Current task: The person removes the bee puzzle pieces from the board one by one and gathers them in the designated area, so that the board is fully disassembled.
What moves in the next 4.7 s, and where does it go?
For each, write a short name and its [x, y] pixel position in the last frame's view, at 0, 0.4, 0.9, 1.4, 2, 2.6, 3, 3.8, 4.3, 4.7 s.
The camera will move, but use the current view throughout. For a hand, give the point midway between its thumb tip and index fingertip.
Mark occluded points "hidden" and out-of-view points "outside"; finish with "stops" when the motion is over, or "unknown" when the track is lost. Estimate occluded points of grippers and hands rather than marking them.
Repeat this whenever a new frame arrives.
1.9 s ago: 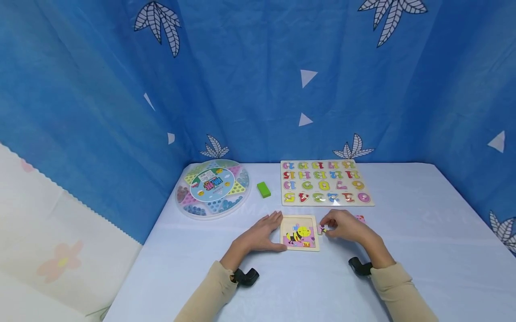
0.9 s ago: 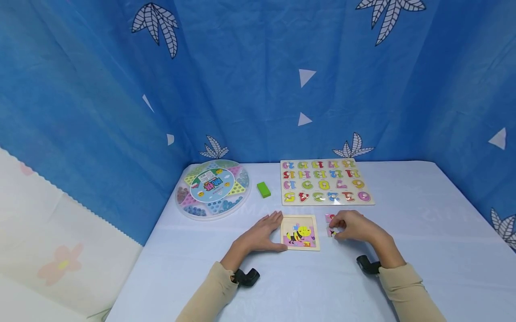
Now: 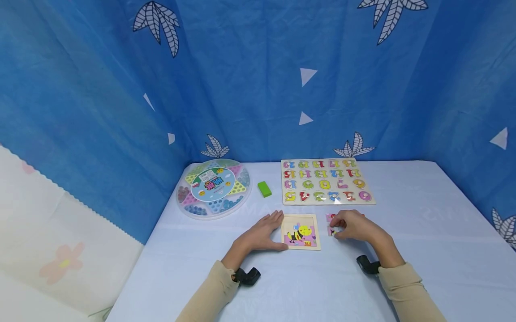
puzzle piece with bee stripes and blue wing: [298, 232] [298, 232] [298, 232] [298, 232] [298, 230] [298, 230] [298, 230] [299, 230] [301, 230] [312, 230]
right hand: [333, 236] [323, 232] [303, 233] [299, 234] [300, 233] [300, 232] [300, 233] [300, 233] [303, 232] [313, 232]

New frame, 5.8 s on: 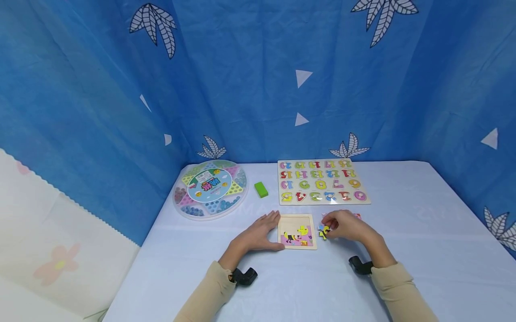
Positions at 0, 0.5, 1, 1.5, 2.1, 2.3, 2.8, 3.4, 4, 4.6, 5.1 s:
puzzle piece with bee stripes and blue wing: [323, 232] [330, 231] [338, 231] [343, 231] [345, 232] [345, 232] [345, 231] [344, 232] hidden hidden hidden
right hand: [325, 234] [333, 236] [340, 235] [347, 235] [347, 235] [348, 235] [348, 234] [341, 235] [326, 232] [310, 233] [304, 234]

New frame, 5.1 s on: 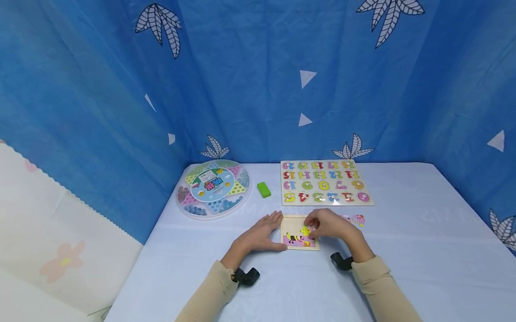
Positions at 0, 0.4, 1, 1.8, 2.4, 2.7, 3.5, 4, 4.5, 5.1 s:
puzzle piece with yellow bee face: [308, 231] [308, 231] [308, 230] [307, 231] [308, 231] [308, 230] [307, 230] [308, 230] [312, 231] [321, 231]
right hand: [307, 235] [307, 236] [307, 236] [308, 235] [308, 236] [309, 236] [309, 235] [309, 235] [314, 234] [323, 235]

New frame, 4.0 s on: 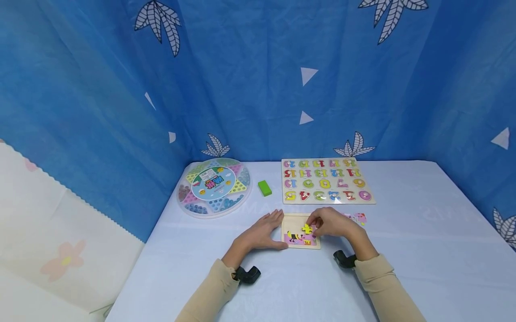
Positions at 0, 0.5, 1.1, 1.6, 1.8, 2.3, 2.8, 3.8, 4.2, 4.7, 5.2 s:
puzzle piece with yellow bee face: [309, 229] [313, 229] [322, 230] [331, 230] [335, 230] [342, 231] [351, 233] [365, 233] stops
right hand: [310, 233] [315, 233] [324, 234] [333, 234] [337, 235] [344, 235] [353, 237] [368, 237] stops

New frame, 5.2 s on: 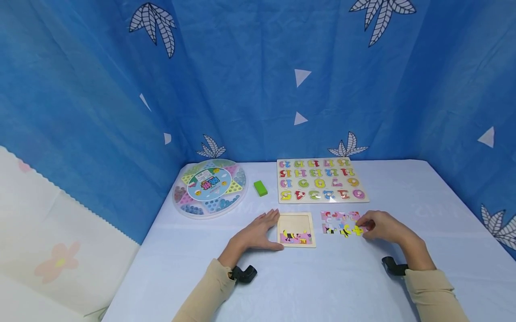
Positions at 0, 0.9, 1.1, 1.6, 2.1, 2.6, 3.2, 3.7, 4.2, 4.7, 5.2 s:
right hand: [362, 234] [339, 229] [334, 229] [318, 230] [307, 232] [300, 234] [290, 238] [286, 240] stops

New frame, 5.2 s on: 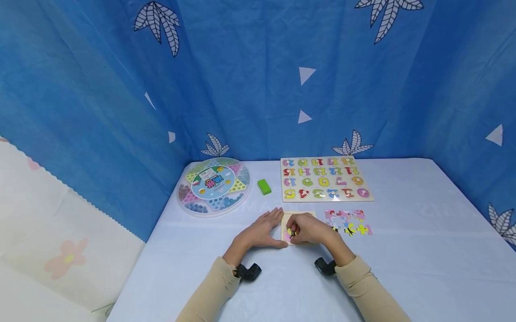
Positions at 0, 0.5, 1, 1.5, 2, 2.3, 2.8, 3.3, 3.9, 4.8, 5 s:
pink corner puzzle piece with bee tail: [289, 235] [289, 235] [289, 234] [289, 235] [289, 235] [290, 235] [293, 235] [303, 235] [315, 236] [332, 239] [335, 240]
right hand: [290, 239] [290, 239] [290, 239] [290, 239] [289, 239] [290, 239] [295, 239] [305, 239] [315, 240] [334, 244] [336, 247]

